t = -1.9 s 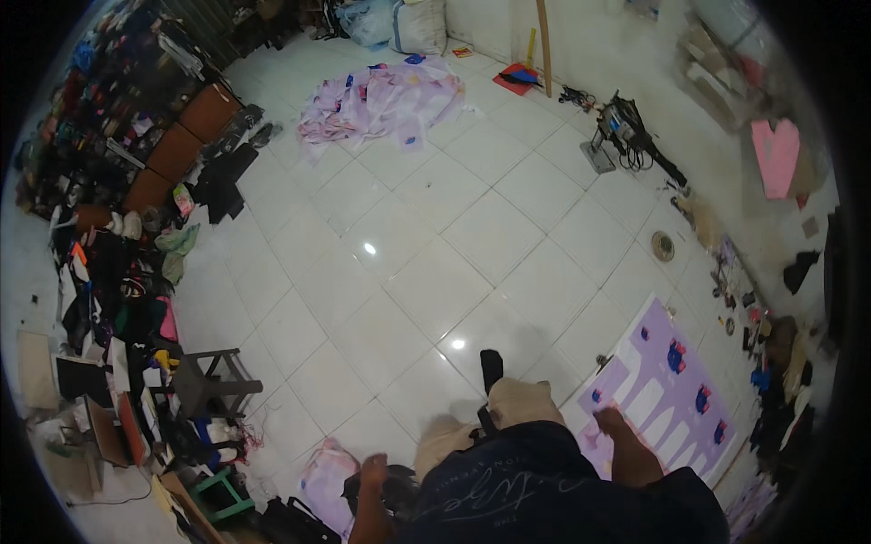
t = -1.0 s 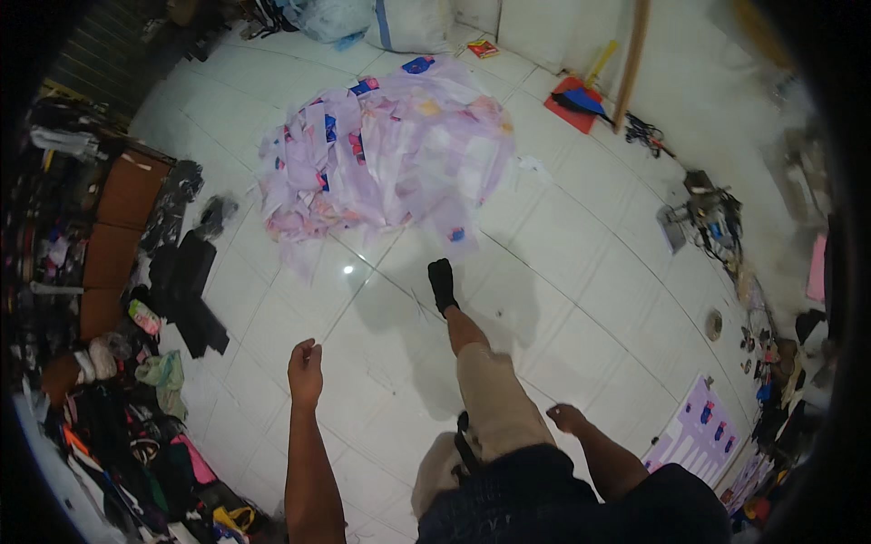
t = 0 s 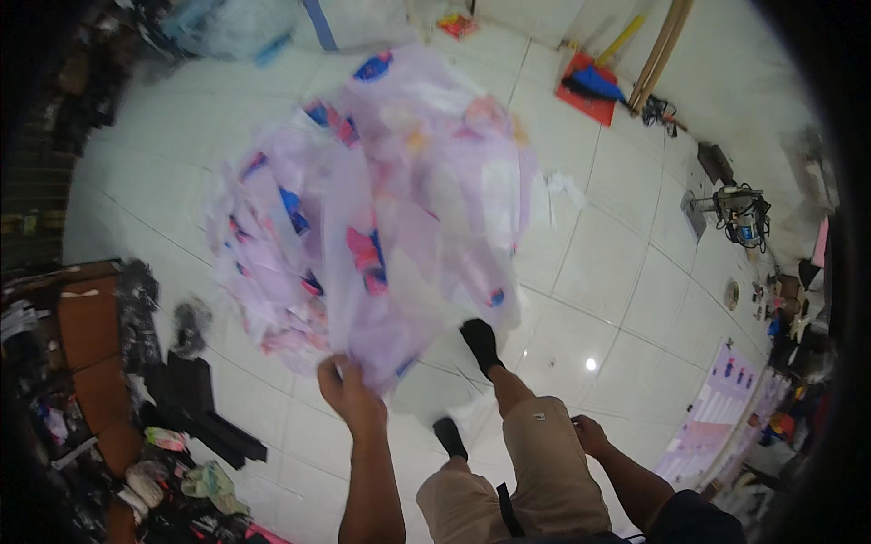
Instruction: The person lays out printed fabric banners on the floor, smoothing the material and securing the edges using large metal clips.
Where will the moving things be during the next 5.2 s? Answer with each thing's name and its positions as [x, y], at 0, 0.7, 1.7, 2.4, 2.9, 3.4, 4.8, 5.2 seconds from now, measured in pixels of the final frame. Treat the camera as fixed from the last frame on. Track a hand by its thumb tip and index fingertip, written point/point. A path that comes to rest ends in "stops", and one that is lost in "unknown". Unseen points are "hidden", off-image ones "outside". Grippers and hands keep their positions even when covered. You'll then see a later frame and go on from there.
purple printed fabric banner: [381, 245] outside outside [725, 540] [738, 511] [751, 497] [713, 497] [714, 496]
left hand: [359, 364]/[352, 357] outside outside unknown
right hand: [566, 430]/[570, 424] outside outside outside/[681, 543] [716, 520]/[721, 518] [746, 494]/[747, 491] [720, 505]/[722, 502] [718, 513]/[723, 505]

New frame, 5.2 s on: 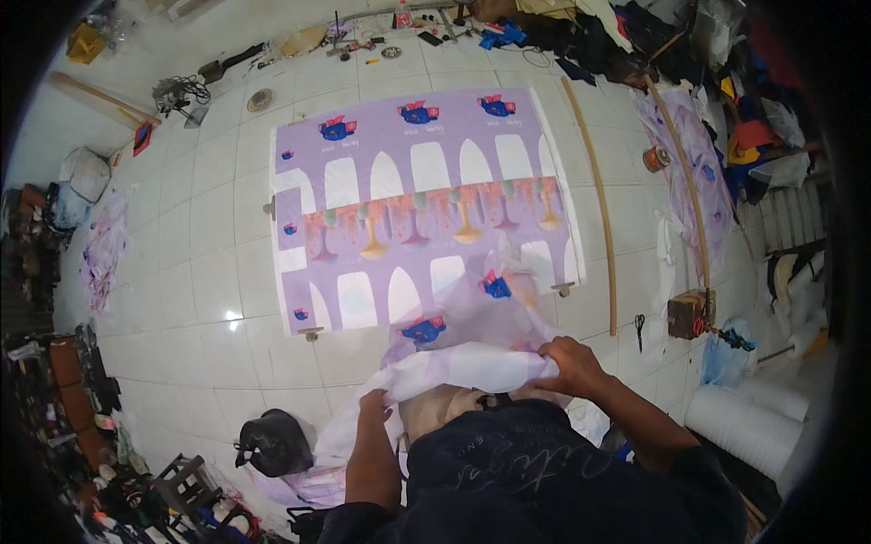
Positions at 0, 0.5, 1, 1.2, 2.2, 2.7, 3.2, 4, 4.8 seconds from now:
purple printed fabric banner: [463, 333] [486, 349] [497, 346] [486, 349] [478, 249] [489, 128] [594, 108] [492, 208] [475, 219]
left hand: [385, 391]/[383, 392] [377, 419]/[368, 417] [393, 429]/[389, 421] [349, 430]/[354, 422] [200, 262]/[207, 264] [73, 153]/[80, 147] unknown
right hand: [539, 385]/[542, 353] [599, 358]/[600, 340] [618, 377]/[620, 361] [621, 376]/[624, 367] [637, 165]/[636, 153] [706, 42]/[706, 29] unknown

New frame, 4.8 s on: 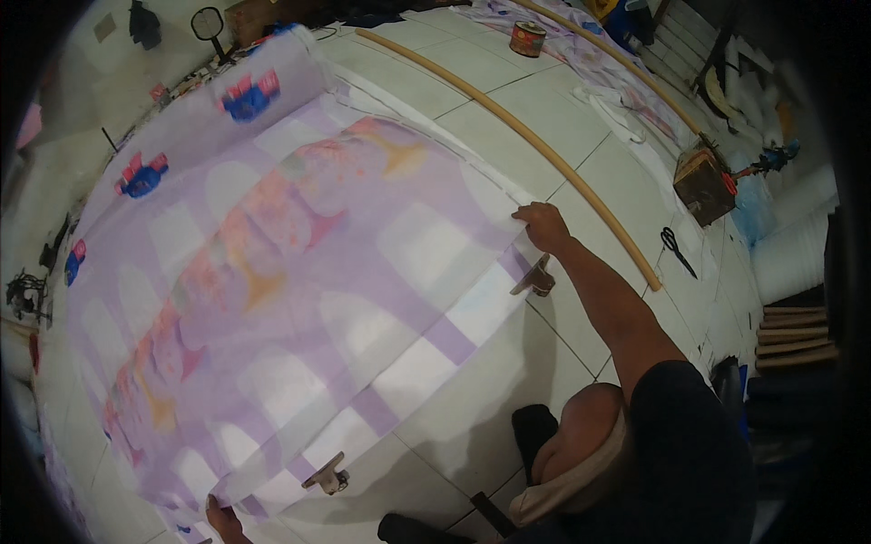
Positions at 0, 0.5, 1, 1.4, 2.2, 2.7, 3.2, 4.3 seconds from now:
purple printed fabric banner: [272, 272] [269, 281] [274, 260] [307, 258] [323, 284] [327, 272] [347, 260] [328, 244]
left hand: [206, 494]/[213, 486] [222, 505]/[224, 501] [120, 431]/[121, 425] [168, 479]/[155, 471] [196, 481]/[202, 484] [246, 447]/[225, 430] [343, 403]/[305, 395] [324, 281]/[295, 266]
right hand: [529, 222]/[516, 216] [541, 250]/[532, 242] [488, 123]/[481, 120] [548, 155]/[529, 140] [549, 255]/[533, 245] [533, 248]/[532, 233] [518, 259]/[517, 243] [480, 245]/[478, 220]

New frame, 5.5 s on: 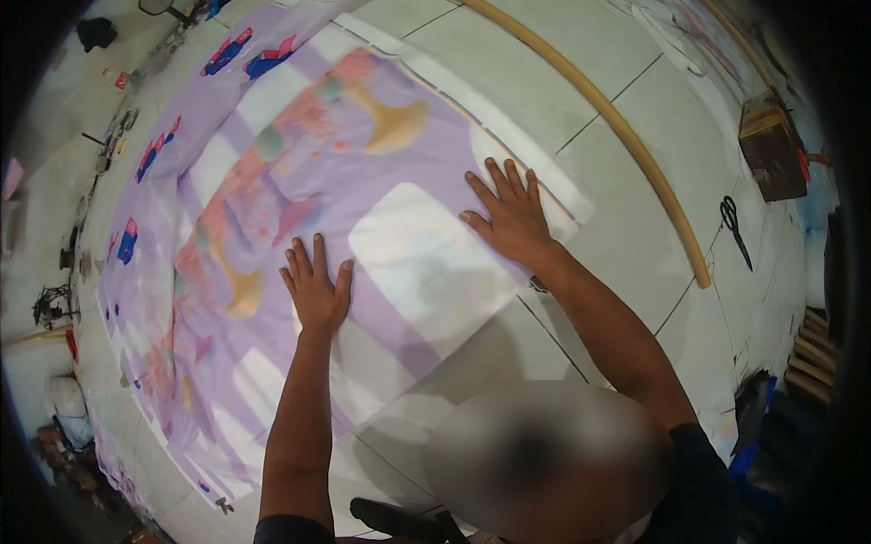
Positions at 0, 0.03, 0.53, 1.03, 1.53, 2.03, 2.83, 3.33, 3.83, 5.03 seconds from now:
purple printed fabric banner: [279, 231] [281, 231] [295, 223] [319, 218] [346, 210] [305, 219] [276, 225] [274, 219] [292, 233] [324, 232]

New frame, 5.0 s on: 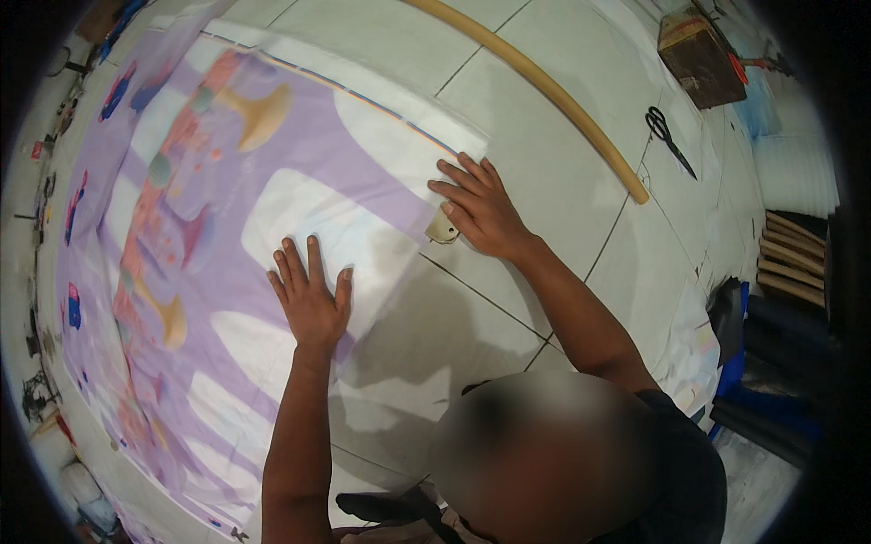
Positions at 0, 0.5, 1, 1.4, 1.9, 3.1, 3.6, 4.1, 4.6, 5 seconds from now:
purple printed fabric banner: [204, 245] [199, 242] [199, 242] [199, 242] [199, 242] [199, 242] [199, 242] [199, 242] [207, 312] [204, 317]
large metal clip: [442, 228] [445, 225] [442, 223] [459, 248] [444, 219] [444, 202] stops
right hand: [448, 206]/[435, 186] [453, 232]/[469, 230] [438, 221]/[441, 233] [478, 254]/[477, 260] [462, 226]/[463, 237] [461, 209]/[461, 221] [460, 207]/[467, 216] [457, 250]/[470, 227] [376, 340]/[350, 314] [374, 342]/[350, 314]

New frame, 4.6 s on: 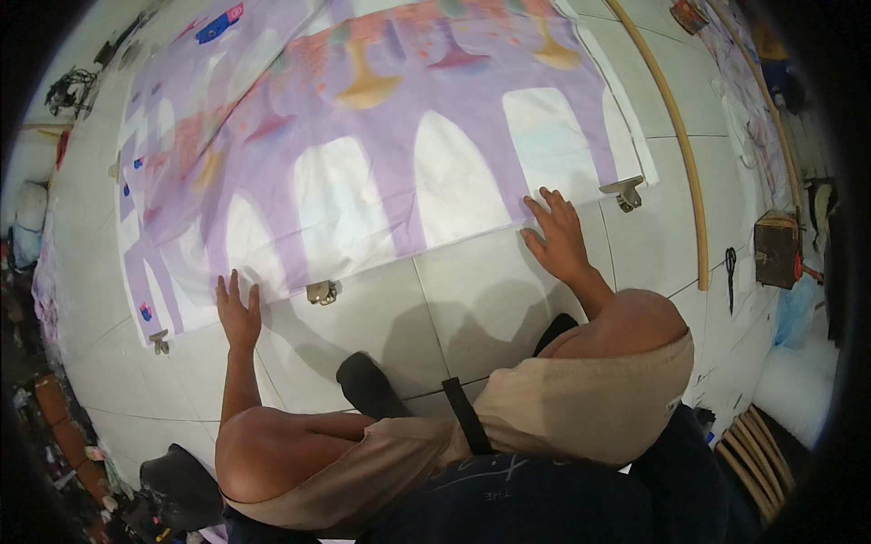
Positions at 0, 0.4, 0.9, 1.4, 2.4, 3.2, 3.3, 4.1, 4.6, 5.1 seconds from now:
purple printed fabric banner: [361, 122] [357, 122] [349, 127] [347, 133] [335, 141] [282, 201] stops
large metal clip: [321, 292] [321, 292] [321, 292] [321, 292] [321, 292] [321, 292] [326, 291] [323, 287] [312, 314] [323, 283]
left hand: [255, 288]/[234, 271] [261, 295]/[236, 282] [262, 295]/[236, 282] [264, 297]/[237, 284] [266, 300]/[239, 279] [268, 286]/[240, 250] [269, 286]/[243, 249] [269, 284]/[252, 242] [268, 286]/[251, 244] unknown
right hand: [529, 233]/[531, 200] [521, 236]/[524, 203] [522, 236]/[525, 203] [522, 238]/[527, 205] [611, 311]/[616, 295] [328, 290]/[364, 291] [327, 292]/[358, 297] [333, 289]/[339, 299] [325, 326]/[328, 341] [335, 295]/[336, 307]

